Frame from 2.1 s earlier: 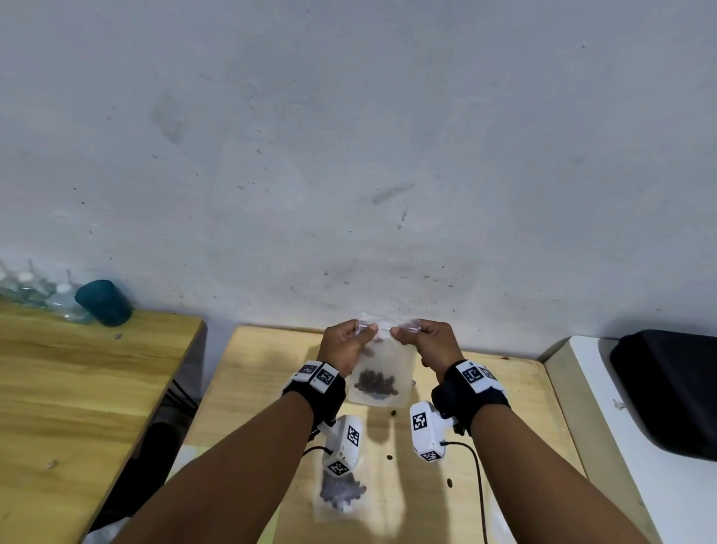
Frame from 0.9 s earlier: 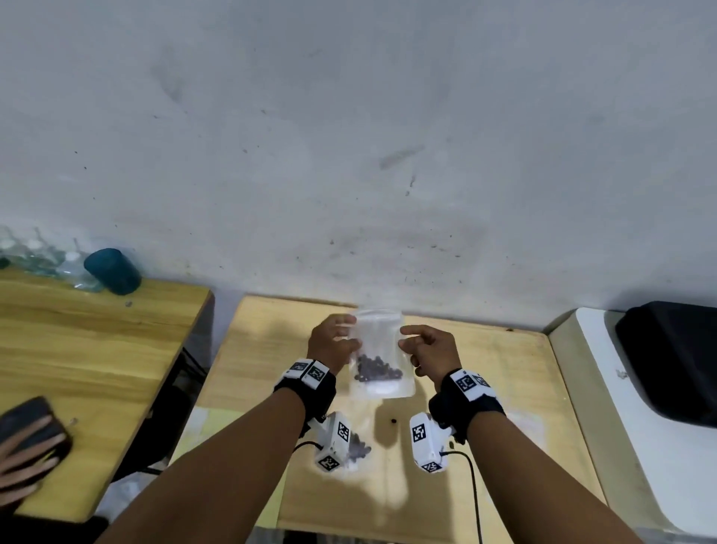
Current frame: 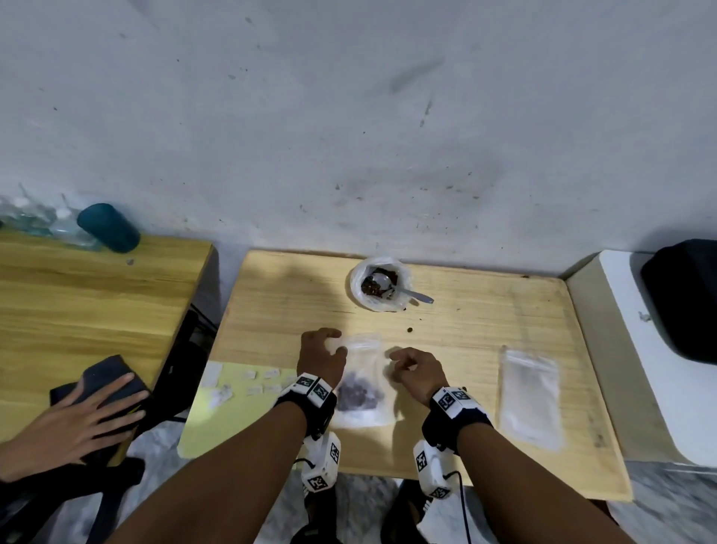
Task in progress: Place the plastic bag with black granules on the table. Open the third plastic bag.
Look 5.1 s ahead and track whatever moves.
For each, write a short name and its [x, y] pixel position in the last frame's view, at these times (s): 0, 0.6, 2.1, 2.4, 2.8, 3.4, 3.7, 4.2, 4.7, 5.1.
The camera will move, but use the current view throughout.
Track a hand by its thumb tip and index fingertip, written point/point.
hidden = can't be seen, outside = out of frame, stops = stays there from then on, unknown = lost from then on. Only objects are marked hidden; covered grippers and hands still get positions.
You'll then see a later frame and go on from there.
clear plastic zip bag: [530, 398] [585, 392] [543, 362] [453, 333] [398, 300] [398, 294] [407, 305] [413, 289] [413, 285] [411, 291]
left hand: [343, 349]/[341, 336] [485, 385]/[485, 383] [443, 317]/[465, 319] [386, 293]/[407, 294] [394, 270]/[379, 287] [390, 277]/[390, 284] [390, 277]/[395, 288] [394, 285]/[389, 298] [414, 329]/[393, 255] [405, 334]/[396, 261]
right hand: [394, 375]/[390, 362] [539, 399]/[540, 390] [500, 323]/[503, 308] [428, 316]/[425, 311] [394, 290]/[398, 291] [401, 286]/[404, 286] [405, 282]/[407, 284] [417, 287]/[426, 290] [418, 292]/[409, 285] [416, 293]/[404, 304]

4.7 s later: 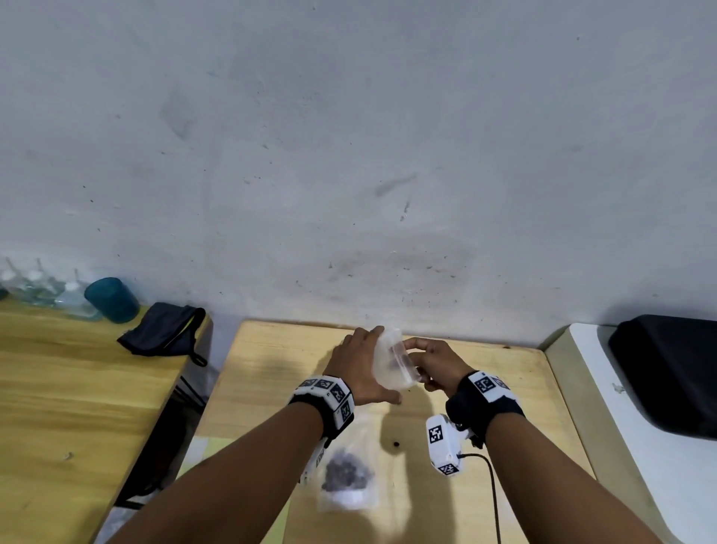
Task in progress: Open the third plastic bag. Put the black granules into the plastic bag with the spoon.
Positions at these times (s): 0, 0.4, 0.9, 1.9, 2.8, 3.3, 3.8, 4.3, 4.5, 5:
clear plastic zip bag: [393, 361] [391, 369] [384, 378] [345, 368] [354, 361] [362, 363] stops
metal spoon: hidden hidden hidden [392, 342] [396, 341] [394, 346] [403, 340] [384, 358] [383, 356] [401, 353]
left hand: [401, 400]/[380, 328] [393, 405]/[384, 333] [392, 402]/[383, 350] [363, 370]/[349, 356] [365, 377]/[347, 349] [374, 380]/[353, 351] [370, 375]/[351, 350] [368, 378]/[349, 348] [369, 380]/[348, 347] [372, 383]/[349, 347]
right hand: [405, 363]/[396, 357] [403, 364]/[392, 375] [391, 378]/[385, 378] [407, 343]/[409, 347] [418, 352]/[422, 351] [404, 348]/[416, 352] [414, 343]/[423, 349] [387, 362]/[400, 366] [391, 364]/[406, 365] [423, 362]/[438, 363]

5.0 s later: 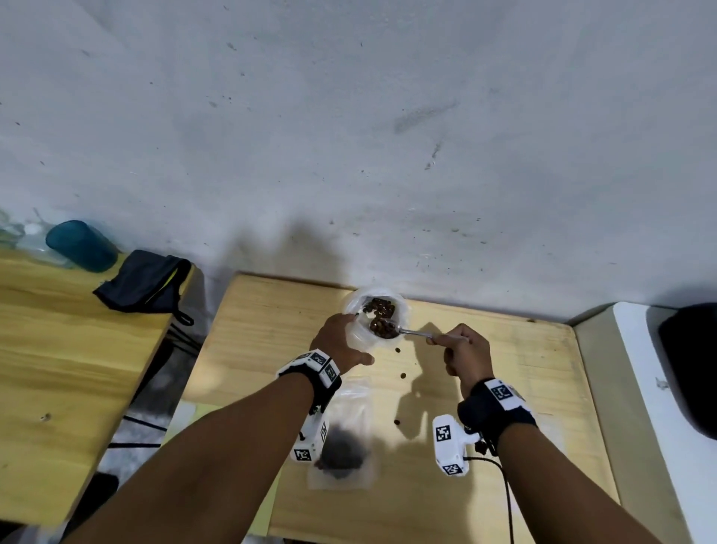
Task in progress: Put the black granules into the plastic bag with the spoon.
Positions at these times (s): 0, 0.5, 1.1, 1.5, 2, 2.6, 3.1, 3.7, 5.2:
clear plastic zip bag: [362, 334] [365, 336] [364, 335] [366, 331] [362, 333] [363, 334] [362, 331] [361, 329] [397, 350]
metal spoon: [410, 332] [404, 334] [405, 311] [390, 332] [412, 318] [400, 324] [425, 308] hidden hidden
left hand: [374, 359]/[350, 315] [378, 359]/[354, 317] [374, 358]/[355, 316] [375, 354]/[357, 314] [374, 356]/[353, 314] [377, 356]/[354, 317] [377, 352]/[353, 315] [378, 355]/[353, 312] [396, 289]/[393, 300]
right hand: [434, 342]/[453, 347] [418, 343]/[431, 353] [418, 320]/[430, 330] [400, 340]/[407, 343] [437, 333]/[455, 333] [410, 329]/[427, 332] [443, 312]/[449, 312] [412, 328]/[408, 314] [410, 295]/[414, 294]

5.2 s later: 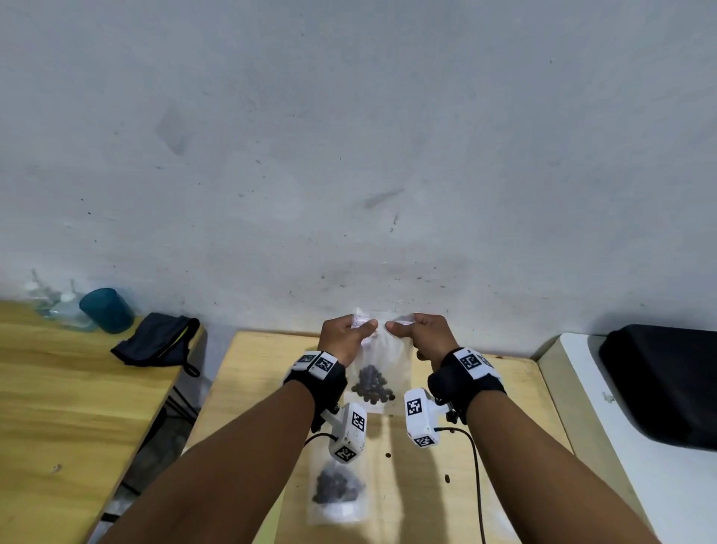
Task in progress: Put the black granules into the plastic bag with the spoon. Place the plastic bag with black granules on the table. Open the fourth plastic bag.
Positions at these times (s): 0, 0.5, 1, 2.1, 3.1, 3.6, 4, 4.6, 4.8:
clear plastic zip bag: [379, 365] [380, 354] [374, 365] [349, 474] [340, 472] stops
clear plastic zip bag: [522, 459] [522, 459] [522, 459] [522, 459] [519, 478] [479, 445] [405, 408] [364, 367] [372, 388]
left hand: [375, 321]/[374, 330] [367, 310]/[373, 316] [350, 321]/[356, 330] [348, 429]/[349, 425] [505, 466]/[504, 458] [468, 417]/[483, 419] [404, 382]/[396, 379] [353, 375]/[358, 390] [360, 372]/[366, 389]
right hand: [387, 323]/[390, 324] [403, 313]/[411, 320] [391, 357]/[400, 354] [406, 453]/[404, 445] [541, 472]/[544, 462] [518, 426]/[522, 397] [432, 402]/[429, 397] [368, 384]/[371, 386] [376, 386]/[375, 388]

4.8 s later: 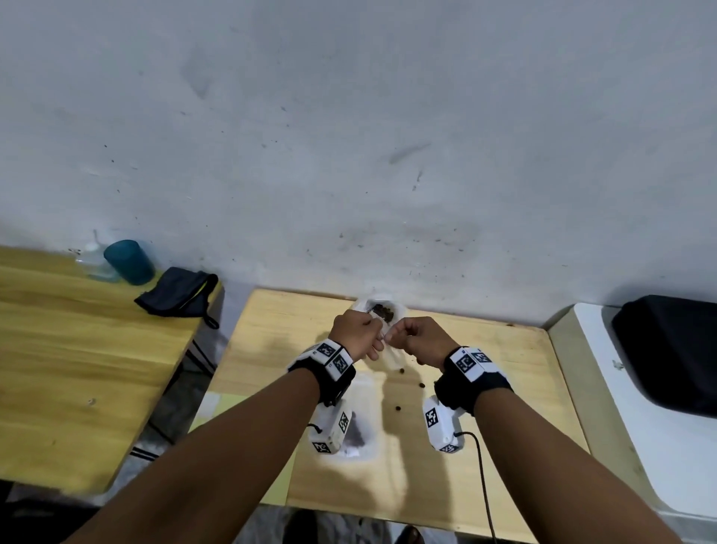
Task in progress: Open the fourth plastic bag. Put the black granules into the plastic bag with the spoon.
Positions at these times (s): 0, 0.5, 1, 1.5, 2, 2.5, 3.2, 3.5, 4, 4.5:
clear plastic zip bag: [388, 342] [404, 326] [408, 339] [393, 343] [358, 332] [367, 313] [367, 318] [368, 316] [368, 319] [372, 321]
metal spoon: [398, 327] [398, 327] [398, 327] [398, 327] [398, 327] [398, 319] [396, 312] [390, 328] [408, 312] [407, 311]
left hand: [376, 326]/[382, 342] [425, 359]/[393, 298] [404, 376]/[401, 305] [398, 368]/[391, 324] [372, 349]/[354, 331] [379, 336]/[360, 319] [374, 346]/[359, 318] [376, 346]/[363, 315] stops
right hand: [391, 340]/[391, 341] [418, 321]/[424, 314] [429, 336]/[406, 334] [407, 347]/[396, 347] [421, 334]/[425, 329] [406, 325]/[411, 329] [407, 325]/[414, 333] [391, 335]/[405, 340] [432, 322]/[440, 322] [423, 315]/[437, 318]

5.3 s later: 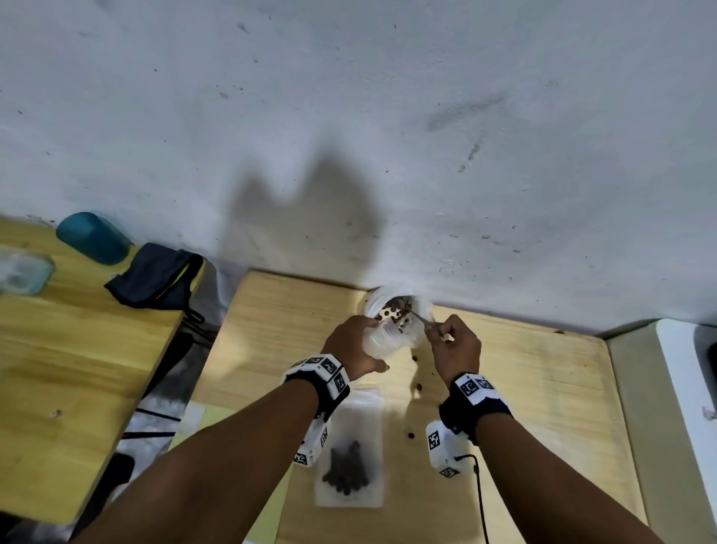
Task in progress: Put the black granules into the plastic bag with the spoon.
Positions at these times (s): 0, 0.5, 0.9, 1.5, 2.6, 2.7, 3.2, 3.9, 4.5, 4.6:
metal spoon: [419, 316] [411, 334] [433, 320] [433, 327] [414, 346] [413, 341] [436, 326] [441, 322] [429, 345] [422, 350]
left hand: [388, 368]/[375, 322] [390, 366]/[376, 319] [389, 364]/[372, 315] [394, 365]/[373, 319] [393, 377]/[384, 331] [392, 379]/[383, 332] [394, 365]/[372, 320] [398, 367]/[373, 319] [398, 366]/[376, 319] [409, 372]/[389, 323]
right hand: [431, 328]/[443, 339] [417, 343]/[432, 348] [465, 333]/[475, 335] [456, 330]/[476, 341] [419, 358]/[434, 363] [417, 353]/[436, 358] [463, 349]/[482, 351] [476, 324]/[489, 334] [447, 343]/[451, 342] [442, 340]/[432, 331]

